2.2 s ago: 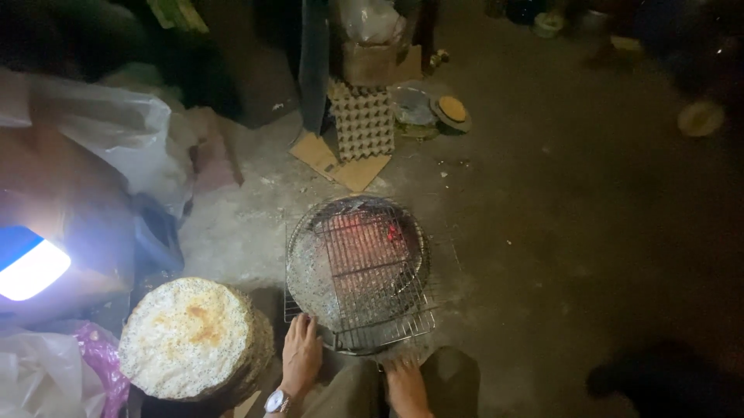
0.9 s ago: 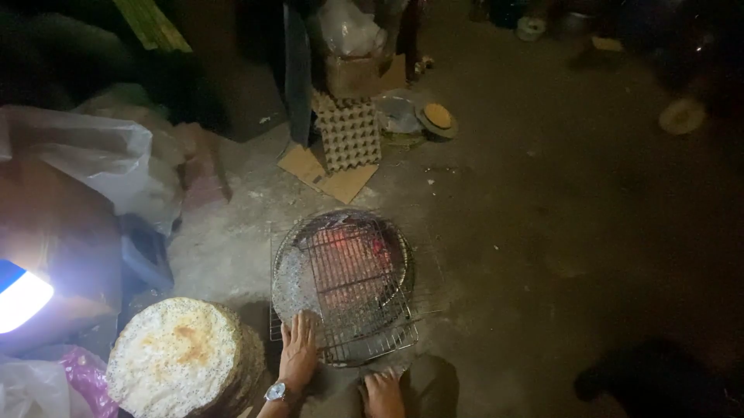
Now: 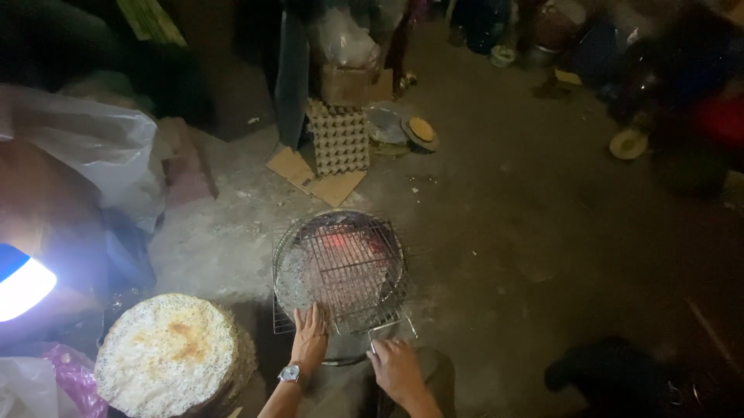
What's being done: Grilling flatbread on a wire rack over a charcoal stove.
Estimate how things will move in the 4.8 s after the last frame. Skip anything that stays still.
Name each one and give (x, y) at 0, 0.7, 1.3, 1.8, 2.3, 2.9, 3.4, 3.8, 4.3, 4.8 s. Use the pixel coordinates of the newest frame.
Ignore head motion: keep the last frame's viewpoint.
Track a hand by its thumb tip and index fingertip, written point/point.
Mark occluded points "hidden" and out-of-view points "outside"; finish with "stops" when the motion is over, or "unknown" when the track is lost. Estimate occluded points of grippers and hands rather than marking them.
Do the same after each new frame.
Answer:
round thin flatbread: (334, 282) (353, 292) (339, 274) (341, 281) stops
wire grill rack with handle: (358, 279) (359, 230) (354, 257) (360, 284) stops
left hand: (325, 330)/(324, 306) (325, 312)/(331, 301) (308, 306)/(311, 308) (303, 327)/(298, 324) (314, 335)/(305, 303) (319, 336)/(311, 301) (323, 337)/(312, 302) (323, 336)/(312, 302) (323, 333)/(313, 304) (318, 329)/(317, 302)
right hand: (370, 354)/(373, 344) (385, 248)/(388, 246) (380, 311)/(377, 291) (375, 378)/(371, 350) (375, 376)/(376, 347) (376, 380)/(373, 351) (375, 381)/(374, 353) (376, 382)/(374, 353) (376, 382)/(373, 353) (369, 376)/(380, 346)

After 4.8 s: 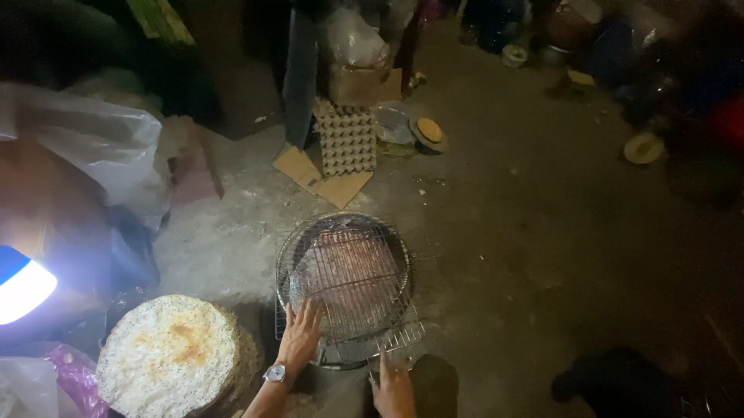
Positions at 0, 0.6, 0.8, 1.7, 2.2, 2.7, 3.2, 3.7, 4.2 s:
round thin flatbread: (344, 282) (370, 279) (393, 284) (338, 278) (335, 275) stops
wire grill rack with handle: (365, 284) (367, 229) (371, 216) (371, 285) (372, 284) stops
left hand: (321, 331)/(321, 304) (353, 290)/(358, 281) (341, 285)/(344, 282) (285, 282)/(286, 288) (289, 308)/(284, 297) (314, 329)/(307, 306) (318, 331)/(310, 306) (311, 326)/(315, 298) (316, 323)/(319, 298)
right hand: (371, 379)/(383, 349) (404, 254)/(414, 221) (404, 223)/(413, 188) (390, 377)/(393, 350) (397, 374)/(392, 351) (396, 370)/(397, 341) stops

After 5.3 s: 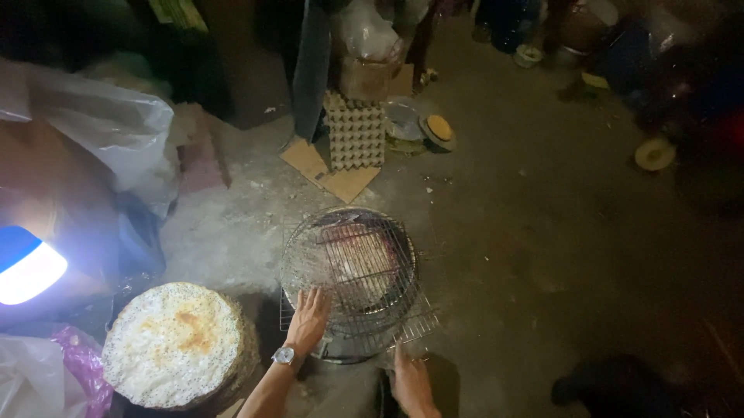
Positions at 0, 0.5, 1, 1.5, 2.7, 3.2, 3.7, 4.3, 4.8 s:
round thin flatbread: (339, 267) (345, 260) (352, 276) (350, 278) (350, 284) stops
wire grill rack with handle: (374, 279) (378, 234) (388, 205) (373, 271) (370, 280) stops
left hand: (325, 313)/(328, 292) (350, 285)/(344, 269) (314, 307)/(316, 304) (324, 321)/(320, 316) (323, 339)/(320, 329) (327, 341)/(320, 324) (323, 349)/(321, 319) (322, 347)/(320, 319) (322, 340)/(322, 311)
right hand: (399, 371)/(401, 339) (419, 265)/(432, 235) (417, 209)/(430, 179) (388, 366)/(394, 336) (390, 372)/(391, 342) stops

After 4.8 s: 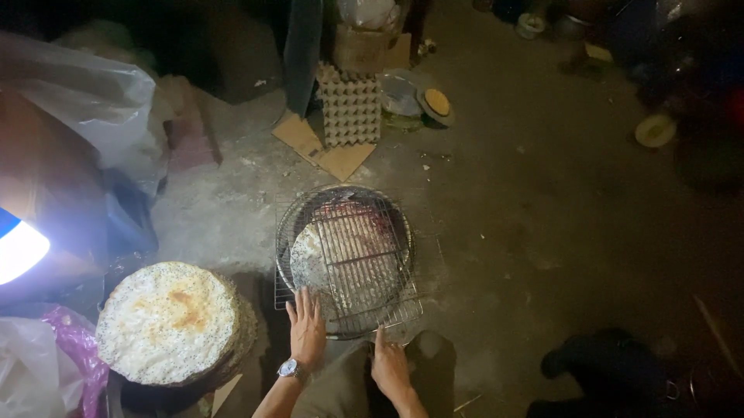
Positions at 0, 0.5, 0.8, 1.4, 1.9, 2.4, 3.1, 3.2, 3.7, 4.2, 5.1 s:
round thin flatbread: (344, 266) (344, 266) (345, 266) (388, 265) (349, 258) (347, 257) stops
wire grill rack with handle: (364, 261) (363, 264) (367, 259) (389, 192) (379, 242) (373, 265) (371, 255) stops
left hand: (317, 322)/(316, 293) (318, 318)/(319, 291) (323, 315)/(326, 290) (343, 253)/(343, 260) (299, 256)/(303, 261) (293, 269)/(292, 272) (306, 327)/(307, 321) (308, 330)/(310, 325) (310, 343)/(301, 324) (316, 344)/(305, 316) (319, 343)/(307, 316)
right hand: (380, 355)/(384, 325) (379, 358)/(383, 326) (375, 355)/(387, 325) (420, 199)/(434, 166) (402, 304)/(414, 272) (383, 356)/(390, 333) (381, 348)/(392, 320) stops

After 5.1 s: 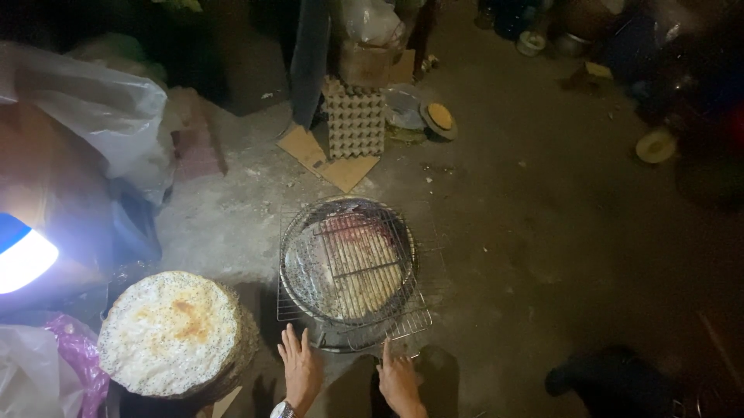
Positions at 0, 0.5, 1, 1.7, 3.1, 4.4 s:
wire grill rack with handle: (370, 271) (370, 271) (369, 270) (370, 268) (376, 216) (371, 271)
left hand: (317, 359)/(305, 331) (319, 352)/(311, 324) (328, 345)/(316, 317) (332, 339)/(322, 306) (307, 290)/(307, 274) (306, 334)/(311, 331)
right hand: (379, 367)/(390, 337) (380, 367)/(391, 336) (382, 367)/(389, 337) (379, 364)/(391, 333) (407, 232)/(417, 202) (383, 368)/(388, 334)

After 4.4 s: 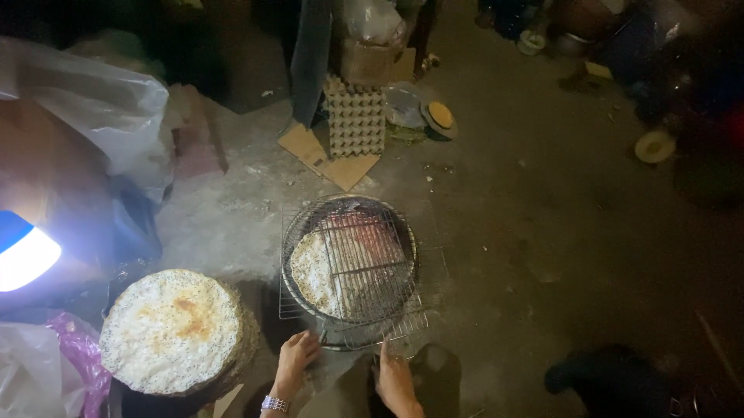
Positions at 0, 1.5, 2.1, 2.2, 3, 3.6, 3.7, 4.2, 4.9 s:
round thin flatbread: (346, 272) (346, 272) (346, 272) (346, 272) (346, 272) (343, 276) (343, 276) (349, 254) (346, 276)
wire grill rack with handle: (372, 273) (372, 273) (373, 272) (373, 271) (370, 274) (368, 276) (371, 274) (374, 246) (385, 216)
left hand: (306, 336)/(311, 332) (315, 341)/(313, 333) (314, 336)/(313, 319) (314, 335)/(312, 319) (318, 329)/(313, 300) (320, 317)/(318, 293) (321, 318)/(320, 293) (334, 279)/(337, 269) (305, 280)/(306, 285)
right hand: (383, 371)/(388, 336) (386, 370)/(387, 338) (384, 374)/(388, 338) (384, 376)/(388, 339) (384, 375)/(386, 339) (385, 377)/(385, 342) (383, 375)/(388, 340) (415, 290)/(426, 261) (419, 231)/(429, 200)

